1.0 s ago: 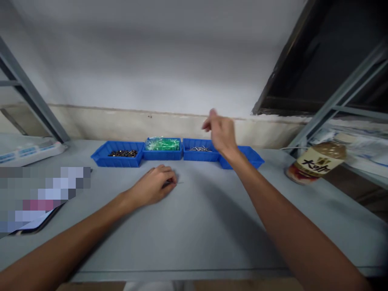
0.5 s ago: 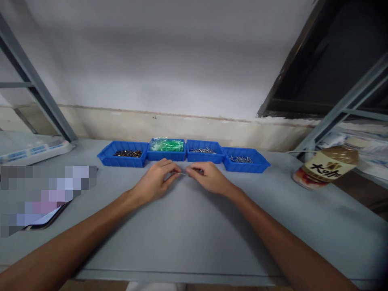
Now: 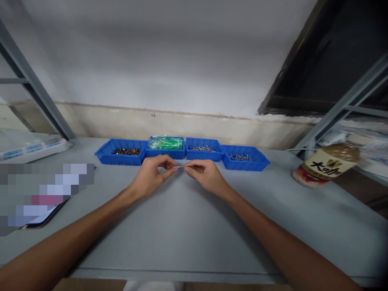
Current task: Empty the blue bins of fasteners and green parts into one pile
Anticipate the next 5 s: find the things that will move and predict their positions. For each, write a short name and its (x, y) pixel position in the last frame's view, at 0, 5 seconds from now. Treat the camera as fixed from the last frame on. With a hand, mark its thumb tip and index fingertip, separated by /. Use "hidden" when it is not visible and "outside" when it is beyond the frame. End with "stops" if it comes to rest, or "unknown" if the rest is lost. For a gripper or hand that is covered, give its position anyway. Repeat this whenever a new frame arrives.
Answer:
left hand: (178, 169)/(176, 168) (211, 172)/(212, 169)

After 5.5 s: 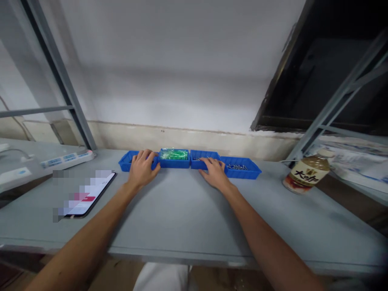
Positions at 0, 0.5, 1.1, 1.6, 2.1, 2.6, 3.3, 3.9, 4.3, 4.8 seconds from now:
blue plastic bin: (135, 161) (139, 162) (141, 162) (139, 161) (141, 146) (227, 163) (221, 164) (206, 171) (205, 184) (200, 173)
blue plastic bin: (240, 168) (240, 168) (240, 168) (248, 182) (200, 189) (187, 189) (196, 193) (194, 196) stops
left hand: (158, 161)/(156, 157) (143, 156)/(138, 152) (151, 167)/(142, 164) (139, 168)/(143, 164) (147, 157)/(148, 158) (223, 178)/(231, 178) (188, 204)/(174, 172) (187, 201)/(173, 176) (188, 206)/(177, 179) (190, 202)/(174, 158)
right hand: (200, 167)/(199, 159) (201, 174)/(200, 166) (209, 172)/(212, 155) (226, 190)/(231, 181) (174, 206)/(180, 184) (229, 170)/(225, 160) (222, 171)/(226, 159) (202, 193)/(205, 158) (205, 206)/(203, 160) (204, 174)/(209, 163)

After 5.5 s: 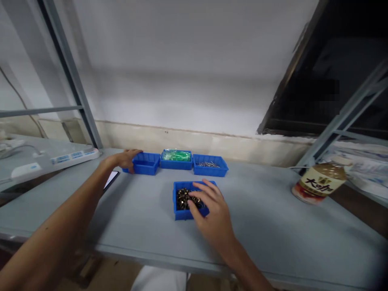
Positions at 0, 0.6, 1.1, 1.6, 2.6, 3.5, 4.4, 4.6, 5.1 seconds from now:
blue plastic bin: (210, 166) (210, 166) (210, 166) (210, 164) (217, 165) (212, 168) (199, 176) (204, 176) (213, 174)
left hand: (132, 170)/(141, 151) (140, 171)/(145, 146) (168, 167)/(168, 161) (170, 170)/(171, 165) (165, 164)/(168, 161) (160, 163)/(159, 157) (160, 165)/(162, 158) (163, 164)/(162, 161) (162, 162)/(161, 162)
right hand: (193, 199)/(189, 195) (185, 199)/(182, 197) (213, 159)/(221, 148) (212, 173)/(222, 152) (218, 172)/(229, 149) (224, 180)/(234, 148) (220, 185)/(217, 155) (222, 184)/(217, 155) (223, 181)/(210, 157)

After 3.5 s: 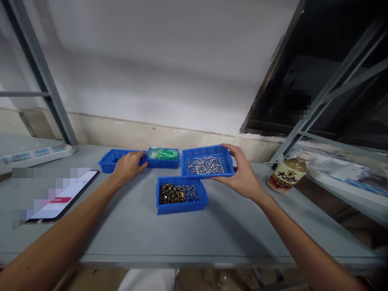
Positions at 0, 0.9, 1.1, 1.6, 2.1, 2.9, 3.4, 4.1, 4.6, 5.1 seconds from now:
blue plastic bin: (207, 162) (203, 167) (205, 167) (204, 166) (203, 167) (199, 168) (195, 165) (210, 157) (199, 161) (197, 161)
left hand: (148, 161)/(146, 154) (148, 163)/(149, 156) (151, 161)/(150, 159) (150, 159)/(149, 159) (155, 158)/(153, 152) (170, 203)/(177, 174) (169, 206)/(176, 175) (170, 205)/(178, 176) (151, 159)/(148, 154) (151, 162)/(150, 157)
right hand: (213, 176)/(222, 145) (210, 180)/(207, 151) (211, 179)/(207, 151) (212, 176)/(200, 153) (214, 176)/(199, 155) (214, 174)/(191, 160) (214, 171)/(186, 162) (212, 164)/(220, 141) (204, 167)/(209, 148) (202, 167)/(207, 150)

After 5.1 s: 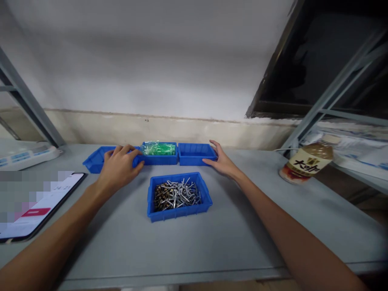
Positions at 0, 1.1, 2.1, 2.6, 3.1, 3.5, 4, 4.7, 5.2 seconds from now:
blue plastic bin: (179, 196) (177, 190) (178, 214) (178, 185) (181, 192) (180, 181) (180, 193) (183, 187) (185, 189)
pile of mixed metal fasteners: (177, 195) (177, 189) (177, 218) (178, 185) (180, 195) (180, 182) (181, 196) (184, 190) (183, 191)
left hand: (143, 160)/(143, 154) (175, 209)/(178, 170) (177, 226)/(174, 188) (178, 214)/(174, 180) (179, 210)/(176, 179) (180, 208)/(175, 178) (181, 206)/(176, 177) (184, 215)/(179, 183) (182, 206)/(175, 173)
right hand: (203, 160)/(209, 141) (182, 216)/(173, 164) (183, 232)/(172, 182) (185, 214)/(175, 174) (185, 213)/(175, 173) (185, 208)/(178, 169) (184, 211)/(175, 170) (188, 217)/(178, 174) (193, 203)/(197, 158)

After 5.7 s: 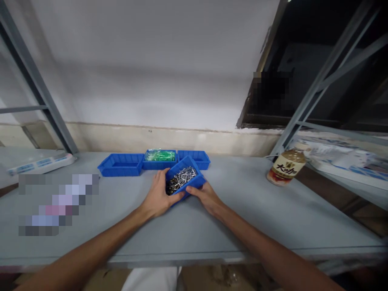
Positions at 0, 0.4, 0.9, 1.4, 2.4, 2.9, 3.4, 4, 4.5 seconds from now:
blue plastic bin: (184, 179) (193, 176) (190, 177) (186, 172) (187, 173) (187, 173) (188, 172) (190, 172) (192, 170)
pile of mixed metal fasteners: (181, 179) (190, 177) (185, 177) (175, 185) (173, 185) (173, 185) (173, 185) (170, 188) (172, 191)
left hand: (184, 190)/(173, 169) (189, 188)/(177, 163) (185, 197)/(169, 167) (182, 200)/(171, 170) (183, 197)/(172, 172) (182, 198)/(172, 170) (181, 196)/(170, 173) (174, 204)/(167, 168) (172, 220)/(175, 176)
right hand: (186, 187)/(189, 168) (188, 182)/(191, 169) (184, 183)/(187, 173) (175, 187)/(181, 170) (175, 186)/(181, 170) (176, 186)/(180, 171) (177, 185)/(182, 171) stops

